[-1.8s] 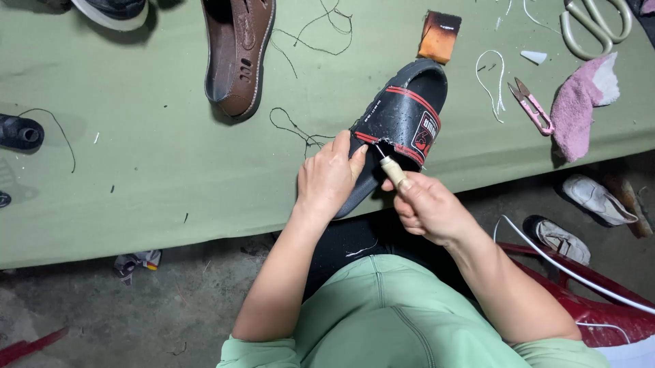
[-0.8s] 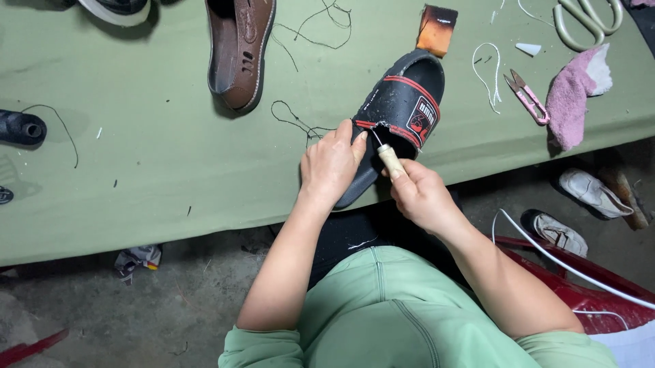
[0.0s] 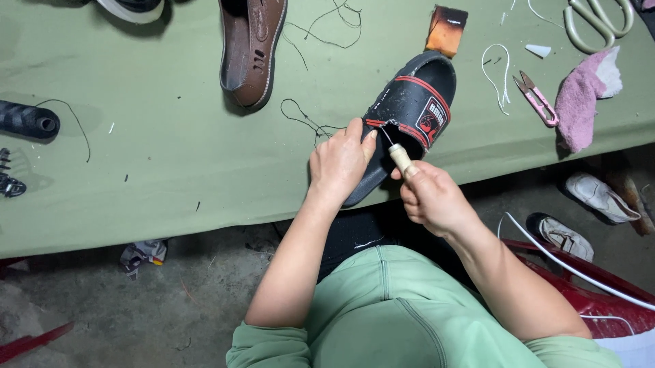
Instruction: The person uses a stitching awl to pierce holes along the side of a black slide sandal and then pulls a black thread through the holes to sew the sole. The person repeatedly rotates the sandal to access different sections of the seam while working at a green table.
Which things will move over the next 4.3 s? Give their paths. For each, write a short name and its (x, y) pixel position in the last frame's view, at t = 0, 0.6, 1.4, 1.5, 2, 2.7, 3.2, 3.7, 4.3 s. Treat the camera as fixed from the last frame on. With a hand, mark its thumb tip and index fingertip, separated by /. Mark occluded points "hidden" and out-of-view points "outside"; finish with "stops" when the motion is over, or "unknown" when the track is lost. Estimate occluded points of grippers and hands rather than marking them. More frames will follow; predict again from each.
black slide sandal with red stripes: (396, 129) (398, 130) (397, 130) (397, 130) (398, 131) (381, 124) (382, 127) (389, 125) (406, 121)
stitching awl with wooden handle: (398, 153) (404, 157) (404, 157) (403, 159) (407, 158) (446, 181) (440, 165) (426, 163) (432, 195)
left hand: (373, 134)/(359, 138) (376, 134)/(360, 137) (376, 134)/(361, 139) (375, 135)/(359, 140) (375, 133)/(359, 139) (358, 132)/(348, 132) (357, 140)/(346, 130) (371, 159)/(350, 131) (369, 153)/(380, 135)
right hand: (408, 170)/(396, 177) (413, 169)/(400, 177) (416, 173)/(403, 180) (407, 184)/(412, 172) (419, 173)/(408, 180) (454, 200)/(442, 191) (444, 186)/(438, 173) (433, 182)/(435, 159) (438, 208)/(437, 189)

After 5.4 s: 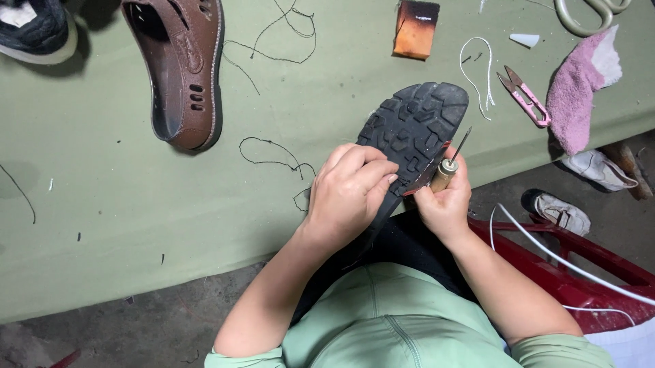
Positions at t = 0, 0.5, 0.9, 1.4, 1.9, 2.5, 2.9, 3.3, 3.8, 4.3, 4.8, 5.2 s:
black slide sandal with red stripes: (397, 166) (396, 166) (395, 166) (393, 167) (392, 170) (382, 166) (380, 163) (350, 144) (330, 149) stops
stitching awl with wooden handle: (446, 170) (446, 170) (445, 171) (443, 171) (444, 168) (439, 168) (434, 165) (446, 189) (380, 176) (354, 158) (352, 161) (349, 161)
black thread: (292, 167) (292, 166) (291, 166) (279, 160) (264, 152) (257, 151) stops
left hand: (390, 174)/(393, 169) (385, 172)/(384, 177) (369, 166)/(375, 183) (363, 173)/(364, 176) (352, 159)/(352, 163) (355, 106)/(347, 98) (404, 229)/(361, 183) (336, 195)/(315, 147) (308, 176)/(306, 150) (308, 178)/(307, 152) (307, 175)/(307, 151) (307, 175)/(304, 156)
right hand: (412, 174)/(438, 144) (410, 173)/(437, 145) (412, 172)/(439, 145) (412, 168)/(433, 145) (413, 165)/(430, 147) (412, 178)/(427, 146) (412, 180)/(424, 145) (428, 208)/(439, 173) (399, 198)/(397, 177) (373, 178)/(366, 160) (371, 183)/(362, 161) (367, 182)/(358, 160)

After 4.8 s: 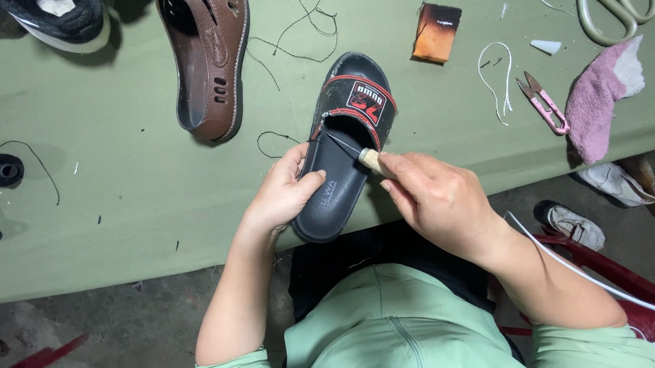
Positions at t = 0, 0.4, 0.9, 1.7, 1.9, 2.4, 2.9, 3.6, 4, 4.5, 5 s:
black slide sandal with red stripes: (343, 146) (343, 146) (353, 137) (358, 136) (357, 137) (362, 133) (359, 132) (356, 130) stops
stitching awl with wooden handle: (370, 158) (367, 159) (372, 161) (382, 173) (381, 173) (382, 171) (377, 165) (370, 158) (373, 160) (372, 154) (366, 152)
left hand: (324, 172)/(324, 149) (324, 172)/(321, 153) (324, 162)/(310, 135) (336, 163)/(318, 143) (341, 165)/(316, 139) (345, 164)/(318, 133) stops
right hand: (388, 181)/(381, 159) (385, 180)/(377, 158) (391, 186)/(379, 160) (393, 194)/(390, 165) (385, 192)/(391, 166) (383, 187)/(388, 168) (384, 181)/(383, 158) (377, 169)/(374, 148) (377, 164)/(373, 155) (372, 159)/(369, 144) (375, 158)/(370, 143)

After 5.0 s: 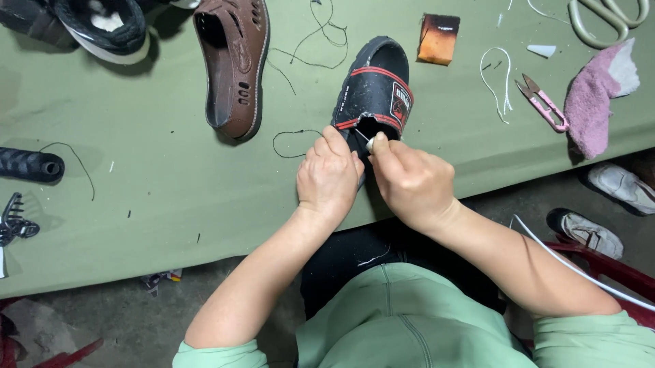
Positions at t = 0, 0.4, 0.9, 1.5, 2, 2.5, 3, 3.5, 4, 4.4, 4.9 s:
black slide sandal with red stripes: (363, 127) (371, 126) (371, 130) (371, 125) (320, 108) (393, 145) (391, 161) (404, 130) (391, 132) (392, 133) (410, 119)
stitching awl with wooden handle: (372, 146) (383, 156) (385, 155) (388, 146) (431, 159) (455, 183) (440, 207) (493, 170) (492, 168) (497, 169) (509, 161)
black thread: (292, 142) (292, 142) (292, 142) (292, 142) (292, 142) (292, 142) (292, 142) (292, 142) (302, 145) (307, 149) (307, 174)
left hand: (352, 158)/(326, 130) (354, 159)/(328, 127) (354, 152)/(333, 132) (351, 145)/(333, 135) (313, 130)/(294, 129) (403, 213)/(386, 178) (334, 197)/(335, 192) (363, 171)/(353, 154) (379, 174)/(369, 171) (356, 184)/(358, 185) (292, 194)/(294, 193)
right hand: (381, 152)/(377, 137) (387, 169)/(391, 153) (391, 163)/(382, 152) (394, 163)/(392, 139) (430, 174)/(441, 159) (426, 199)/(450, 169) (423, 218)/(443, 172) (452, 201)/(458, 153) (455, 206)/(456, 157) (462, 205)/(463, 160) (475, 193)/(472, 158)

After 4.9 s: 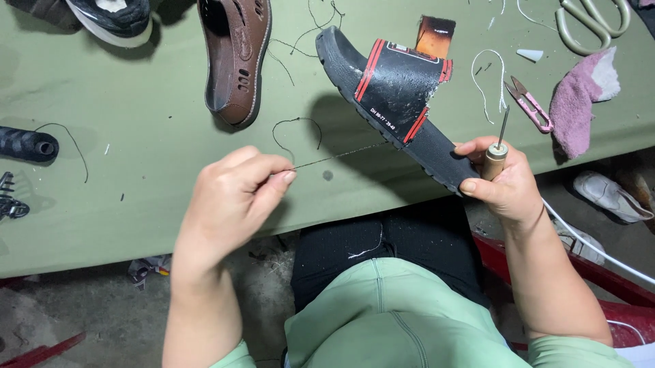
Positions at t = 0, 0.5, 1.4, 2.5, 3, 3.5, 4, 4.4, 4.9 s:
black slide sandal with red stripes: (404, 112) (374, 112) (372, 106) (377, 96) (379, 95) (376, 94) (377, 93) (373, 105) (392, 114)
stitching awl with wooden handle: (496, 155) (464, 132) (459, 117) (435, 111) (428, 89) (426, 90) (424, 88) (427, 106) (427, 133)
black thread: (302, 158) (285, 120) (270, 122) (307, 113) stops
left hand: (287, 173)/(289, 173) (207, 109)/(194, 89) (357, 127)/(348, 127) (372, 99)/(367, 101) (380, 92)/(372, 93) (373, 92)/(367, 96) (380, 89)/(372, 92) (318, 81)/(300, 76) (376, 169)/(361, 119)
right hand: (464, 185)/(462, 152) (438, 160)/(439, 137) (437, 144)/(433, 119) (442, 111)/(438, 97) (464, 55)/(434, 73) (457, 65)/(426, 76) (462, 57)/(426, 73) (437, 109)/(438, 96) (434, 152)/(437, 117)

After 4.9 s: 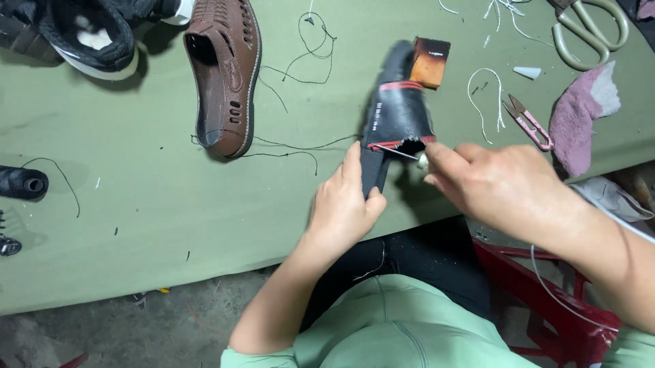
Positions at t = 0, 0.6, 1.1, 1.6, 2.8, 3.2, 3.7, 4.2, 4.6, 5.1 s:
black slide sandal with red stripes: (387, 138) (395, 156) (397, 157) (398, 156) (400, 153) (400, 152) stops
stitching awl with wooden handle: (424, 160) (441, 195) (436, 204) (437, 205) (434, 205) (435, 204) (431, 202) (431, 198) (431, 199) (425, 196)
left hand: (373, 195)/(355, 143) (351, 171)/(367, 156) (363, 163)/(369, 153) (365, 164)/(371, 151) (372, 161)/(376, 149) stops
right hand: (431, 179)/(433, 144) (446, 209)/(439, 186) (441, 214)/(434, 196) (444, 212)/(432, 203) (441, 212)/(425, 214) (440, 209)/(430, 214) (438, 207)/(427, 214) (436, 194)/(431, 217) (429, 209)/(434, 202) (428, 193)/(430, 209)

